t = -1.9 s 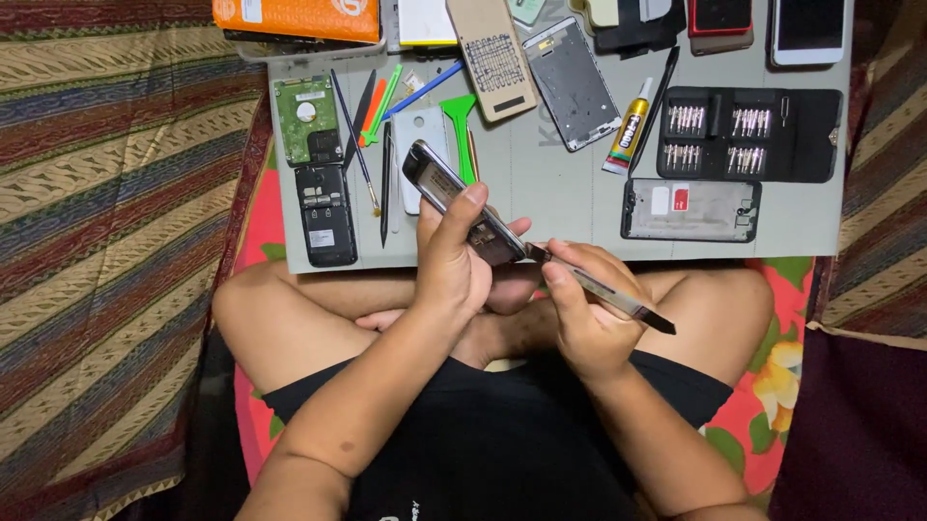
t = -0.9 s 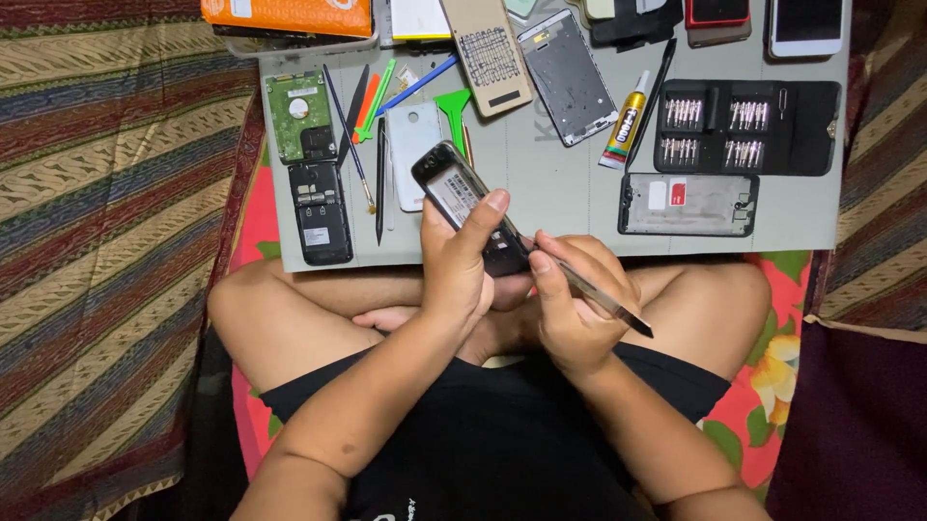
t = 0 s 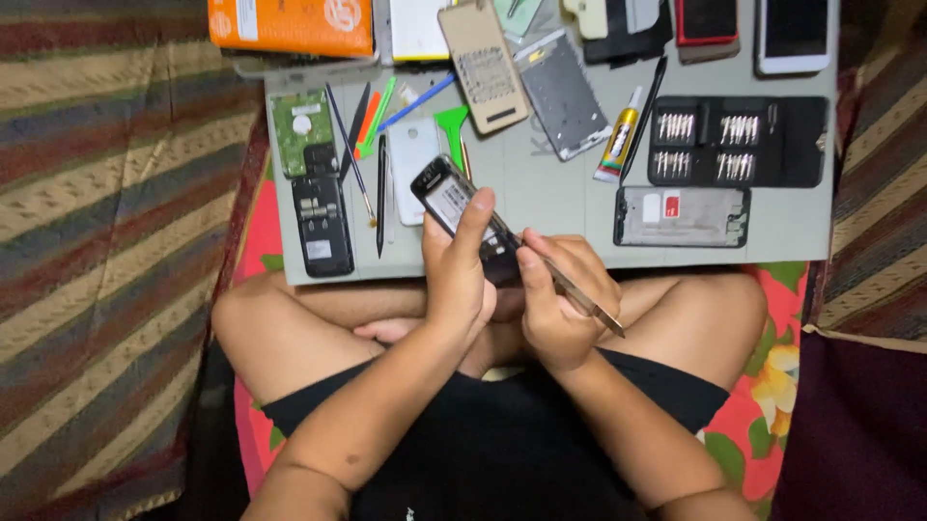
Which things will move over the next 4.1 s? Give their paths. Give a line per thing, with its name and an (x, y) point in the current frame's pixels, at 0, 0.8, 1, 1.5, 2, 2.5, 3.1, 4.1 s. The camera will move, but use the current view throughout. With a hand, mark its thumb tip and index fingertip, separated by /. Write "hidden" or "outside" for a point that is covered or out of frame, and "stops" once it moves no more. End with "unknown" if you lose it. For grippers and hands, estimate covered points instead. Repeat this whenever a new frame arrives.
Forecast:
black smartphone with back cover removed: (468, 219) (475, 213) (477, 213) (497, 221) (497, 220) (506, 218) (497, 227) (500, 235)
flat metal pry tool: (571, 288) (579, 248) (573, 262) (582, 255) (578, 255) (591, 221) (588, 221) (595, 209)
left hand: (491, 181)/(458, 171) (497, 180)/(471, 173) (469, 176)/(461, 168) (491, 183)/(493, 172) (493, 186)/(491, 175) (504, 187)/(505, 180) (510, 197)/(512, 185) (512, 200)/(513, 194)
right hand: (522, 245)/(530, 234) (535, 224)/(537, 209) (525, 225)/(538, 211) (534, 212)/(548, 196) (535, 213)/(547, 196) (560, 200)/(567, 181) (541, 199)/(552, 177) (548, 198)/(550, 179)

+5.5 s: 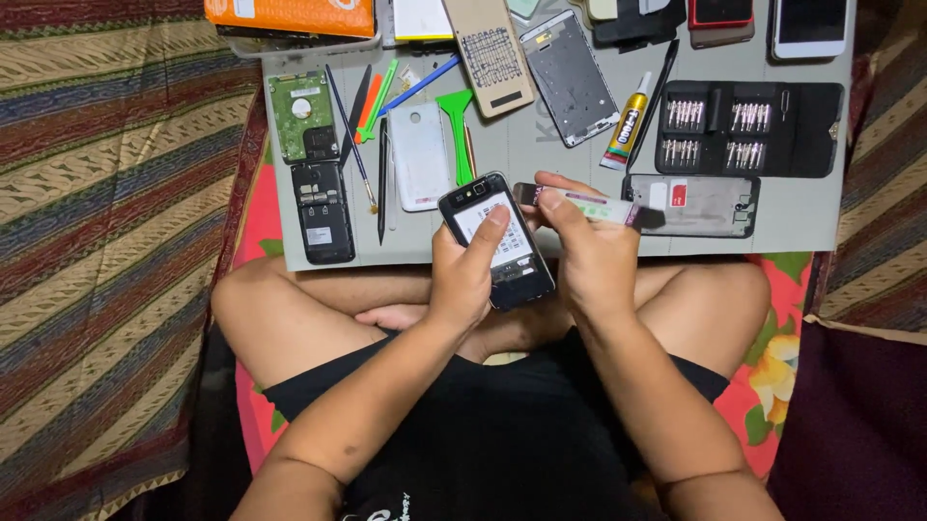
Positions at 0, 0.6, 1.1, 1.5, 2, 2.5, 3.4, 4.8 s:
black smartphone with back cover removed: (497, 240) (503, 248) (502, 254) (490, 239) (489, 241) (489, 244) (506, 253) (514, 260)
flat metal pry tool: (588, 205) (579, 245) (592, 198) (599, 239) (595, 245) (600, 223) (604, 244) (607, 197)
left hand: (511, 208)/(512, 201) (517, 217)/(512, 216) (516, 222)/(517, 222) (499, 204)/(500, 201) (498, 211)/(499, 207) (507, 214)/(509, 211) (527, 224)/(526, 225) (538, 224)/(537, 219)
right hand: (541, 196)/(544, 176) (527, 204)/(530, 188) (550, 188)/(545, 172) (550, 221)/(553, 203) (540, 218)/(541, 211) (543, 220)/(542, 208) (546, 206)/(547, 205) (558, 191)/(552, 187)

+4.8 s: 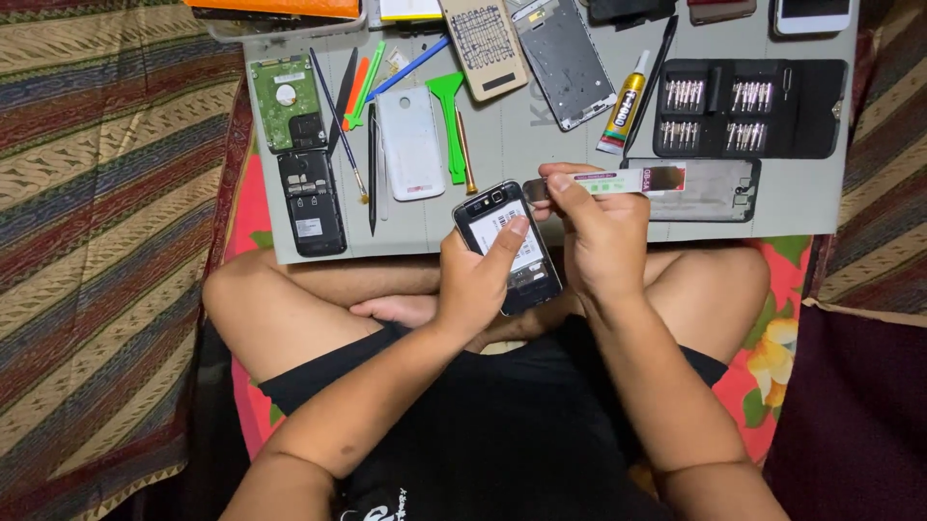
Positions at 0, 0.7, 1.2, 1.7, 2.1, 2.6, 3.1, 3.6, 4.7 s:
black smartphone with back cover removed: (508, 249) (512, 251) (509, 254) (514, 255) (509, 254) (490, 239) (489, 238) (488, 234) (498, 234)
flat metal pry tool: (604, 182) (594, 199) (602, 184) (594, 195) (607, 181) (625, 220) (596, 232) (593, 225) (557, 262)
left hand: (532, 212)/(532, 206) (527, 219)/(525, 222) (531, 218)/(531, 212) (532, 227)/(527, 226) (533, 229)/(526, 225) (517, 227)/(473, 187) (523, 240)/(470, 170) (523, 237)/(462, 161) (530, 225)/(467, 175)
right hand: (553, 176)/(547, 173) (545, 181)/(540, 176) (552, 182)/(547, 179) (551, 180)/(544, 180) (555, 178)/(549, 174) (570, 204)/(575, 205) (535, 215)/(553, 212) (544, 195)/(553, 194) (530, 206)/(526, 209)

